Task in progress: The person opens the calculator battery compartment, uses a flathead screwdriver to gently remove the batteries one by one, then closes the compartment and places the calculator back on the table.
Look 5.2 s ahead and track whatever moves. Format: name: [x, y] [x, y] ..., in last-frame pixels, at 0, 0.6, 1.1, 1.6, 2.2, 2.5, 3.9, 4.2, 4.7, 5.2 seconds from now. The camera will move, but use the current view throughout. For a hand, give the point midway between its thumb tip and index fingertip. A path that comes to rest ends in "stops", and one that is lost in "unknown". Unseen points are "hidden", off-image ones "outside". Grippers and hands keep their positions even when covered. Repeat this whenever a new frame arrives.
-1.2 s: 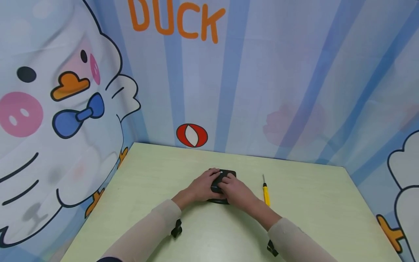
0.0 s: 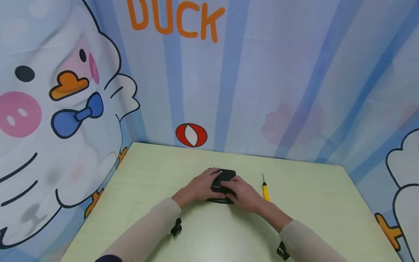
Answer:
black desktop calculator: [221, 186] [221, 186] [221, 186] [221, 185] [220, 185] [221, 185] [221, 176] [221, 175] [221, 171] [222, 169]
left hand: [221, 179] [216, 171] [207, 173] [208, 177] [208, 178] [208, 178] [209, 170] [208, 170] [208, 164] [207, 161]
right hand: [222, 185] [230, 179] [236, 176] [234, 176] [231, 179] [231, 178] [233, 171] [233, 171] [234, 169] [236, 168]

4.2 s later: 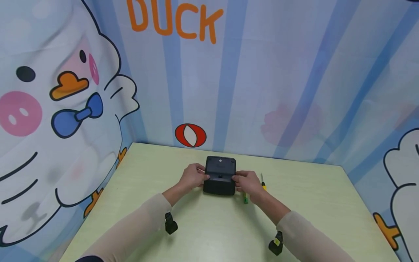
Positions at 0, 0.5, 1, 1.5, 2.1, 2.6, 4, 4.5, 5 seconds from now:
black desktop calculator: [220, 175] [220, 172] [221, 169] [222, 167] [222, 166] [221, 167] [221, 170] [221, 172] [219, 176]
left hand: [207, 170] [207, 164] [206, 161] [206, 159] [206, 159] [205, 159] [206, 162] stops

